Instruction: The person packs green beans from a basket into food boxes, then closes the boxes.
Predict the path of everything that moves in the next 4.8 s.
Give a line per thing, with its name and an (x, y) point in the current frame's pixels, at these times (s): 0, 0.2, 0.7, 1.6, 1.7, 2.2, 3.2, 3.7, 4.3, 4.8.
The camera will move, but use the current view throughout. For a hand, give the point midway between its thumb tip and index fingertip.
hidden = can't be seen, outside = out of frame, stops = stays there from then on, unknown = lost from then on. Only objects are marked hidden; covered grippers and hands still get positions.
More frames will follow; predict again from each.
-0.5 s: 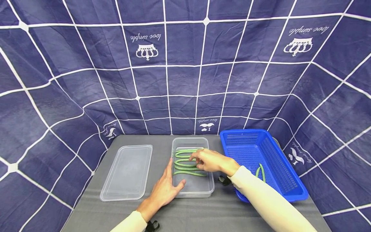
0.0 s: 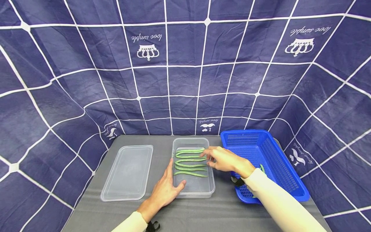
green bean: (258, 181) (258, 181) (258, 181) (258, 181) (258, 181) (263, 181) (253, 169) (248, 162) (240, 153) (235, 150)
right hand: (203, 162) (208, 161) (221, 157) (246, 166) (250, 171) (258, 183) (253, 175) (249, 167) (241, 162) (236, 160)

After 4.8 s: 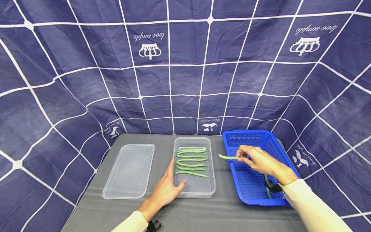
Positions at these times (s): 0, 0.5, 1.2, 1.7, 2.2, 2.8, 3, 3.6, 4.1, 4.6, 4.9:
green bean: (232, 158) (225, 155) (211, 160) (202, 161) (196, 161) (191, 165) (190, 165) (189, 168) (189, 172) (190, 177) (192, 177)
right hand: (238, 161) (229, 159) (216, 163) (208, 164) (202, 165) (195, 168) (193, 169) (192, 172) (191, 176) (193, 175) (196, 172)

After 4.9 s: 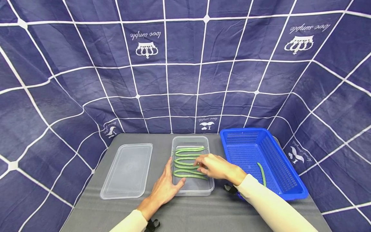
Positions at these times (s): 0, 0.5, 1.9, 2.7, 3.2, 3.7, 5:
green bean: (264, 177) (264, 177) (262, 177) (261, 177) (258, 176) (254, 171) (233, 156)
right hand: (194, 170) (209, 164) (255, 171) (259, 176) (256, 173) (251, 169) (233, 159)

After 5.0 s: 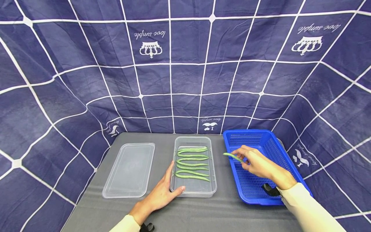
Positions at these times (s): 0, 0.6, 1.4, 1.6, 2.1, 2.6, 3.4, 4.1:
green bean: (239, 160) (231, 159) (215, 161) (211, 161) (201, 164) (193, 169) (187, 174) (188, 179)
right hand: (236, 161) (226, 159) (211, 164) (208, 164) (199, 167) (189, 173) (183, 179) (184, 182)

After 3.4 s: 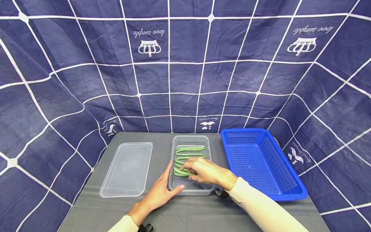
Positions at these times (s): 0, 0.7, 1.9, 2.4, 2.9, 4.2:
green bean: (186, 173) (187, 177) (189, 188) stops
right hand: (182, 177) (183, 180) (183, 180) (184, 179) (186, 178) (196, 172)

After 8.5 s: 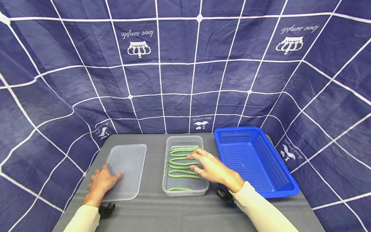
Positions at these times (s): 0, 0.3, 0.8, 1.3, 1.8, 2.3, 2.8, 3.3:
clear plastic lid: (122, 171) (122, 172) (123, 172) (124, 168) (127, 152) (134, 141) (149, 135) (161, 130)
left hand: (109, 171) (106, 171) (100, 169) (97, 165) (97, 152) (104, 141) (119, 134) (132, 133)
right hand: (186, 165) (175, 166) (165, 166) (160, 165) (158, 158) (158, 146) (169, 145) (182, 140)

